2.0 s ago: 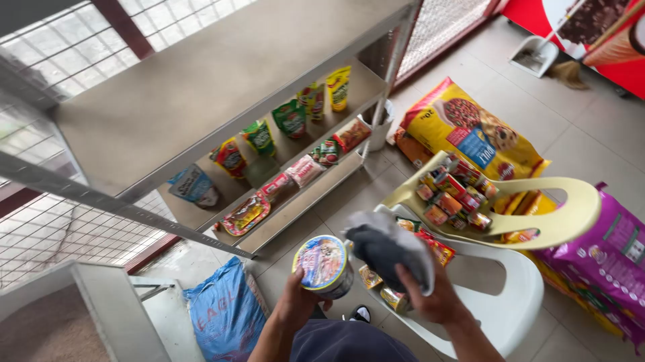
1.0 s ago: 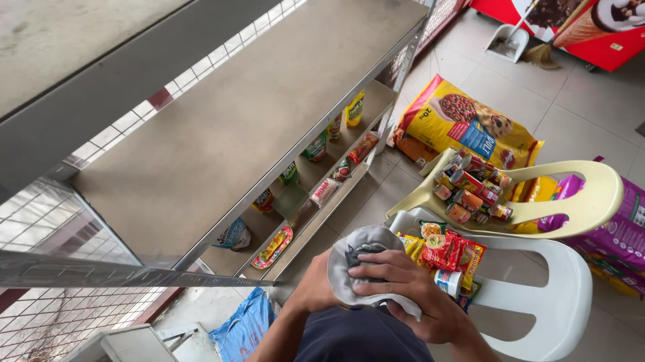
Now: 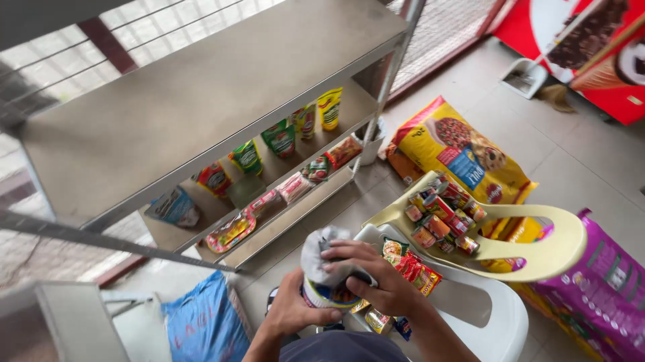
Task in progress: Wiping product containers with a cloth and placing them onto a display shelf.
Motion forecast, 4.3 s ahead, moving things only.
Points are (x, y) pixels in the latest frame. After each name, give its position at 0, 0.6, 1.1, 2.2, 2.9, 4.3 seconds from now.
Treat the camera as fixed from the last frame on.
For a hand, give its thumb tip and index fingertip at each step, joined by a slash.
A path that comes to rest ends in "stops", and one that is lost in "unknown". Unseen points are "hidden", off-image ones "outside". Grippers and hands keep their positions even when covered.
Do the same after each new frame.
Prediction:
blue and white instant noodle cup: (322, 293) (313, 296) (316, 285) (329, 242) (326, 261) (320, 250)
grey wiping cloth: (329, 261) (326, 278) (335, 278) (343, 281) (345, 259) (335, 266)
left hand: (335, 314)/(333, 273) (342, 313)/(326, 266) (345, 293)/(319, 245) (348, 284)/(315, 232) (357, 290)/(321, 234) (344, 271)/(309, 230)
right hand: (349, 289)/(327, 279) (343, 306)/(320, 274) (341, 321)/(325, 260) (340, 327)/(330, 293) (340, 300)/(330, 257) (329, 298)/(324, 263)

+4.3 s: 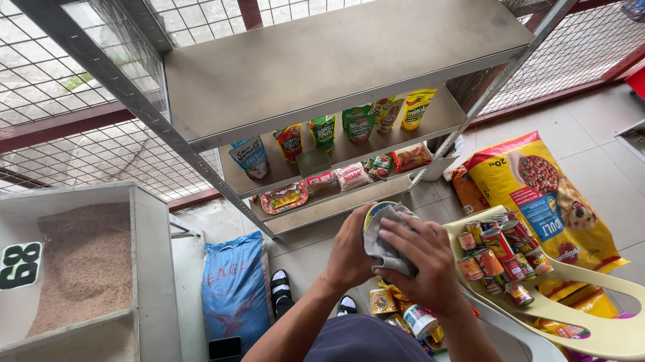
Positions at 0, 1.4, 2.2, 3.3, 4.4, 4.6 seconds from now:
blue and white instant noodle cup: (378, 224) (374, 247) (378, 244) (373, 255) (355, 264) (364, 267)
grey wiping cloth: (391, 239) (401, 246) (403, 243) (398, 251) (377, 253) (372, 245)
right hand: (376, 266)/(382, 233) (386, 266)/(386, 210) (388, 266)/(388, 209) (386, 273)/(382, 217) (375, 285)/(371, 252) (373, 274)/(369, 246)

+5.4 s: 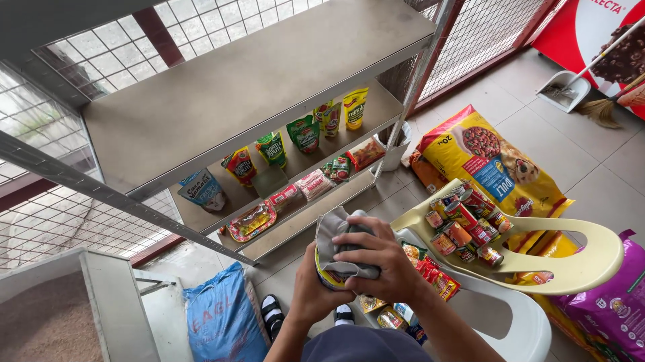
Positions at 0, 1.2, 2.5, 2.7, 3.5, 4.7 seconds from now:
blue and white instant noodle cup: (331, 273) hidden (312, 225) (317, 246) (310, 234) (312, 225)
grey wiping cloth: (344, 246) (334, 244) (316, 264) (336, 237) (338, 244) (308, 276)
left hand: (355, 289)/(332, 243) (346, 273)/(320, 230) (333, 265)/(312, 228) (336, 271)/(309, 223) (332, 262)/(302, 215) (299, 246)/(312, 225)
right hand: (344, 293)/(338, 260) (337, 282)/(326, 252) (325, 287)/(304, 244) (335, 267)/(320, 235) (334, 272)/(316, 237) (315, 306)/(292, 257)

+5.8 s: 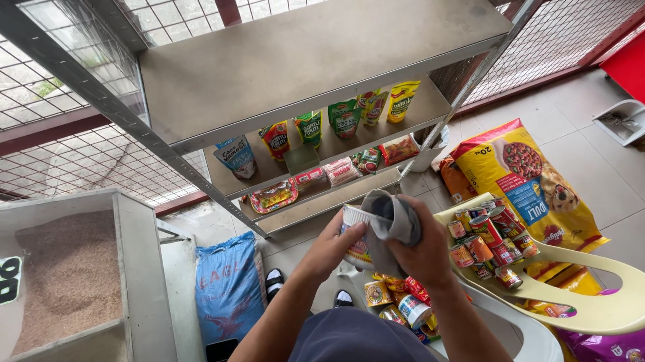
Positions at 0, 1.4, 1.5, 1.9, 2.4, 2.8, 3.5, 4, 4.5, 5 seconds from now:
blue and white instant noodle cup: (359, 236) (359, 228) (358, 224) (355, 224) (353, 235) (355, 230) (361, 225) (364, 224) (366, 223) (358, 222)
grey wiping cloth: (391, 225) (393, 222) (382, 225) (379, 226) (378, 230) (392, 225) (386, 222) (397, 221) (397, 214) (387, 211)
left hand: (360, 226)/(365, 214) (353, 212)/(355, 204) (348, 208)/(352, 204) (342, 205)/(350, 200) (343, 208)/(360, 207) (359, 219)/(360, 199) (347, 206)/(360, 198) (364, 211)/(354, 193) (357, 208)/(362, 195) (335, 206)/(350, 196)
right hand: (379, 245)/(394, 202) (384, 227)/(398, 200) (371, 238)/(388, 197) (365, 242)/(386, 199) (361, 247)/(378, 201) (371, 240)/(392, 200) (363, 246)/(388, 195) (377, 234)/(394, 203) (380, 220)/(396, 201) (372, 223)/(389, 194)

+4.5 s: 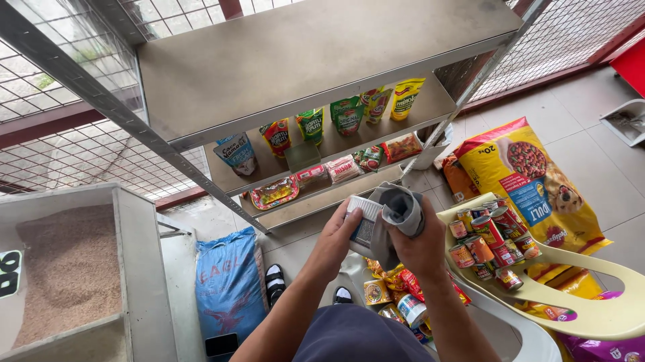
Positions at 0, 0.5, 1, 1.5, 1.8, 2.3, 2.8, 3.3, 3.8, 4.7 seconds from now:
grey wiping cloth: (396, 217) (386, 215) (379, 215) (383, 221) (380, 222) (388, 227) (392, 222) (398, 218) (399, 216) (387, 226)
left hand: (356, 211)/(362, 197) (334, 208)/(349, 198) (343, 210)/(356, 208) (344, 205)/(361, 211) (361, 212)/(357, 198) (354, 205)/(362, 196) (353, 203)/(364, 194) (356, 210)/(357, 192) (358, 209)/(364, 201) (359, 214)/(358, 196)
right hand: (379, 223)/(396, 203) (370, 226)/(389, 197) (360, 241)/(384, 192) (363, 242)/(380, 198) (365, 246)/(381, 195) (365, 246)/(390, 196) (372, 242)/(389, 197) (383, 225)/(394, 206) (382, 218)/(395, 201) (374, 227)/(393, 200)

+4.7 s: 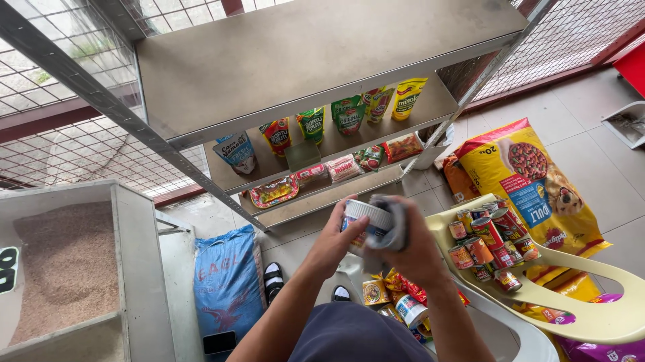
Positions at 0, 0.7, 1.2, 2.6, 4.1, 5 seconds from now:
blue and white instant noodle cup: (363, 225) (361, 235) (354, 235) (315, 224) (339, 210) (351, 209)
grey wiping cloth: (389, 229) (398, 219) (384, 233) (351, 225) (352, 217) (367, 203)
left hand: (361, 216)/(360, 197) (351, 216)/(363, 211) (348, 220)/(359, 206) (316, 259)/(305, 174) (349, 255)/(346, 173) (367, 243)/(340, 157)
right hand: (376, 231)/(396, 203) (377, 226)/(391, 207) (368, 232)/(386, 203) (334, 233)/(332, 213) (337, 264)/(346, 215) (369, 222)/(363, 189)

